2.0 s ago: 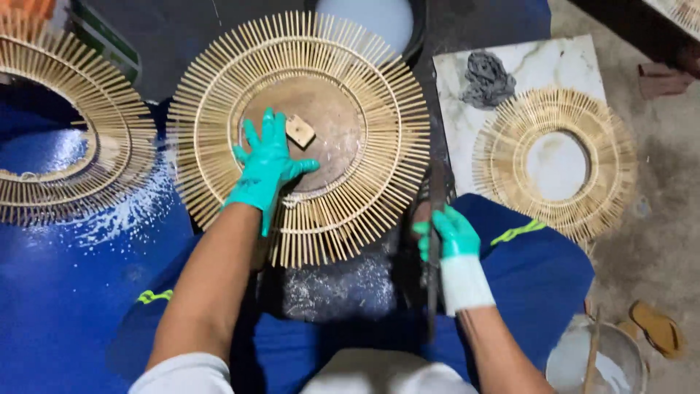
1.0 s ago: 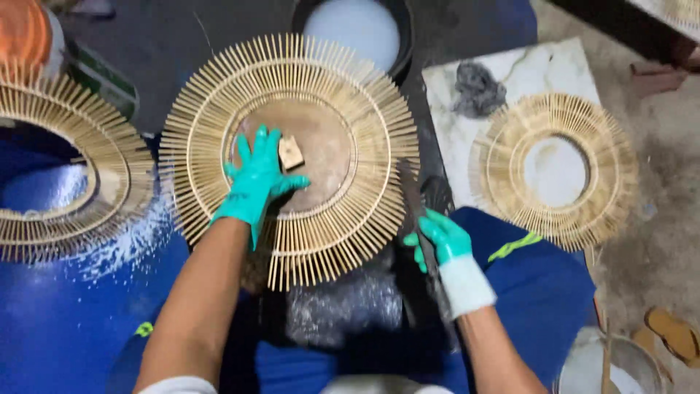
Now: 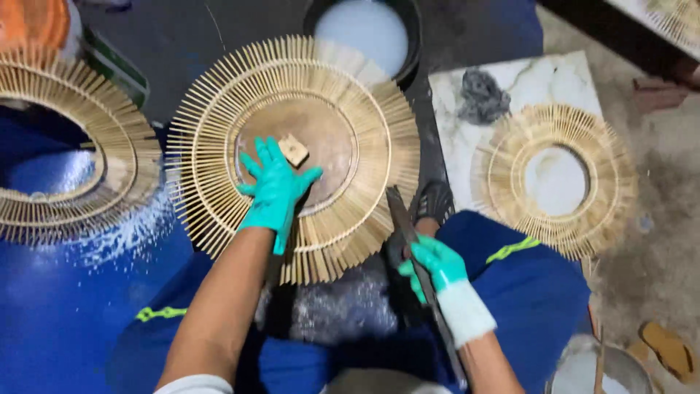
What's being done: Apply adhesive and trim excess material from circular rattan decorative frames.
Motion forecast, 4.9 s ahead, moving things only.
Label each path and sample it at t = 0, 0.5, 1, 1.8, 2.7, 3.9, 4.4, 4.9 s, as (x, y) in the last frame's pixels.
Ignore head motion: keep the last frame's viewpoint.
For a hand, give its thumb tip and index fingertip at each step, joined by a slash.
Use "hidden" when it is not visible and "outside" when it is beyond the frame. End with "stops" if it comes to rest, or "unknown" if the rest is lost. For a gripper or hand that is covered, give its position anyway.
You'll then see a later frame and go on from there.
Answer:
large rattan sunburst frame on a wooden disc: (292, 155) (298, 153) (307, 155) (310, 169) (300, 162) stops
long dark flat metal file: (425, 285) (419, 265) (426, 251) (415, 248) (458, 235) (460, 235) (431, 268) (539, 271)
left hand: (322, 173)/(267, 137) (316, 187)/(282, 137) (326, 191)/(290, 143) (321, 197)/(297, 147) (321, 191)/(285, 142) (323, 195)/(290, 144) (317, 199)/(290, 145) (315, 191)/(281, 145)
right hand: (417, 245)/(413, 242) (416, 244)/(410, 240) (427, 227)/(421, 218) (406, 213)/(402, 206) (449, 222)/(435, 203) (448, 221)/(439, 216) (428, 231)/(418, 224) (469, 222)/(465, 206)

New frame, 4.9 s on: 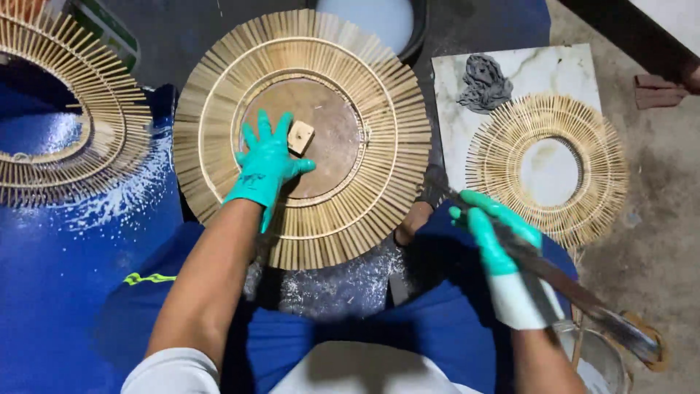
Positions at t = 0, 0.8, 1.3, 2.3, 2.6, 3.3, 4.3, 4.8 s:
large rattan sunburst frame on a wooden disc: (302, 138) (299, 129) (300, 137) (294, 135) (293, 135) (295, 133) (275, 139) (317, 133)
long dark flat metal file: (541, 266) (449, 237) (456, 259) (494, 191) (437, 246) (616, 235) (613, 322) hidden
left hand: (315, 167)/(281, 115) (313, 175)/(285, 114) (304, 180)/(289, 115) (315, 175)/(272, 119) (316, 172)/(265, 119) (318, 182)/(286, 151) (311, 259)/(298, 211) (376, 258)/(359, 213)
right hand: (474, 212)/(471, 194) (406, 212)/(397, 193) (405, 231)/(396, 208) (446, 200)/(430, 200) (450, 204)/(441, 193) (473, 224)/(466, 215) (601, 328)/(619, 329) unknown

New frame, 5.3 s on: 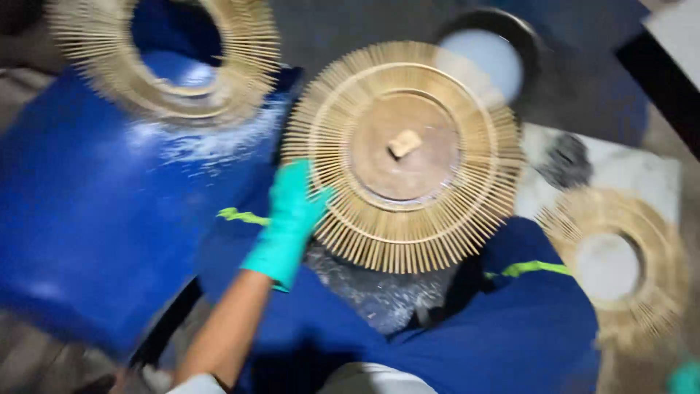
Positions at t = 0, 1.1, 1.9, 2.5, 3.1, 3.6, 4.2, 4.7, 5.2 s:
large rattan sunburst frame on a wooden disc: (404, 153) (400, 156) (401, 166) (401, 160) (408, 154) (402, 145) (405, 171) (405, 166) (407, 152)
left hand: (329, 190)/(308, 165) (356, 125)/(350, 104) (403, 108)/(382, 106) (399, 103)/(378, 103) (360, 142)/(348, 129) (338, 152)/(334, 140) (372, 119)/(356, 120) (371, 121)/(357, 114) (348, 166)/(335, 138)
right hand: (672, 328)/(681, 328) (527, 182)/(549, 182) (410, 102)/(432, 109) (435, 93)/(452, 103) (453, 100)/(472, 116) (462, 125)/(476, 142) (391, 107)/(416, 105) (416, 86)/(429, 92) (473, 102)/(482, 121)

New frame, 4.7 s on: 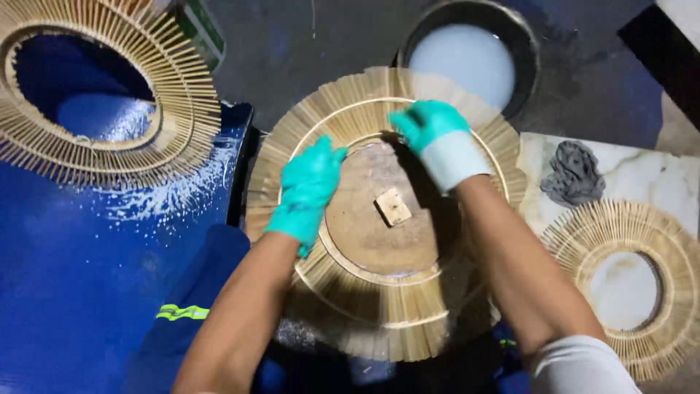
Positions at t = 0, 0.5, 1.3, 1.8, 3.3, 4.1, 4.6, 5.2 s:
large rattan sunburst frame on a wooden disc: (388, 210) (389, 198) (387, 196) (389, 198) (389, 189) (376, 192) (377, 190) (384, 189)
left hand: (342, 151)/(325, 142) (320, 214)/(300, 178) (300, 218)/(289, 201) (366, 123)/(355, 122) (281, 161)/(288, 148) (285, 215)/(288, 195) (298, 236)/(297, 216) (376, 332)/(367, 293)
right hand: (395, 116)/(412, 117) (469, 138)/(480, 153) (488, 93)/(486, 109) (375, 121)/(402, 114) (564, 232)/(565, 220) (505, 252)/(496, 253) (504, 240)/(494, 238) (483, 225)/(478, 229)

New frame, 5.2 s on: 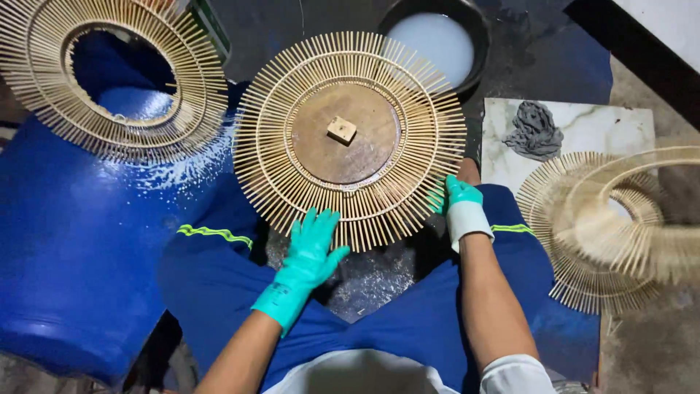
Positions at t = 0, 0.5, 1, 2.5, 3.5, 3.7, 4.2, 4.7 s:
large rattan sunburst frame on a wooden disc: (348, 138) (351, 138) (328, 139) (305, 180) (335, 137) (338, 129) stops
long dark flat metal file: hidden hidden outside (447, 225) (495, 144) (509, 143) (473, 145) (468, 146)
thin bamboo stick: hidden hidden (592, 368) (411, 263) (478, 179) (500, 177) (464, 176) (460, 178)
left hand: (345, 252)/(334, 214) (352, 262)/(345, 218) (338, 256)/(331, 215) (329, 256)/(346, 242) (360, 157)/(326, 117) (360, 165)/(323, 112) (362, 161)/(323, 103) (359, 164)/(326, 106)
right hand: (448, 178)/(446, 185) (474, 176)/(470, 179) (610, 393)/outside (476, 323)/(478, 304) (474, 173)/(481, 172) (491, 167)/(498, 168) (459, 164)/(465, 165) (457, 168)/(463, 171)

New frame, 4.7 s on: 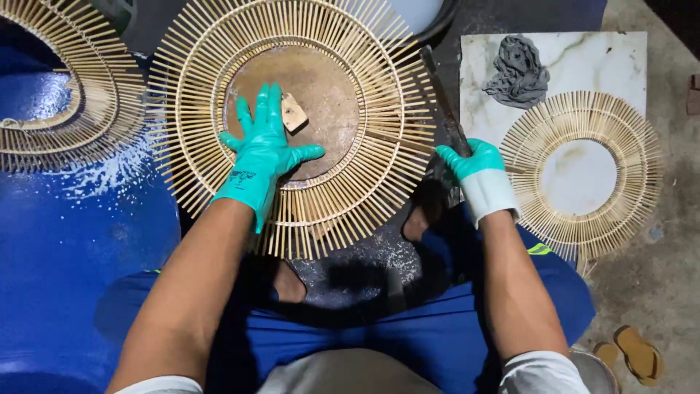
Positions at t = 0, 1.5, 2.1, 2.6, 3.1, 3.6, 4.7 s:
large rattan sunburst frame on a wooden disc: (291, 116) (287, 120) (304, 126) (305, 118) (308, 114) (295, 111) (299, 117)
long dark flat metal file: (451, 120) (414, 262) (451, 269) (493, 160) (466, 145) (413, 249) (414, 241)
thin bamboo stick: (443, 151) (420, 222) (443, 240) (477, 168) (441, 153) (425, 221) (437, 234)
left hand: (323, 158)/(273, 87) (321, 152)/(264, 92) (309, 171)/(291, 96) (315, 151)/(290, 93) (317, 160)/(298, 91) stops
right hand: (440, 149)/(446, 150) (416, 237)/(385, 247) (450, 243)/(425, 247) (472, 162)/(484, 173) (451, 155)/(470, 158) (415, 230)/(387, 224) (418, 232)/(395, 225)

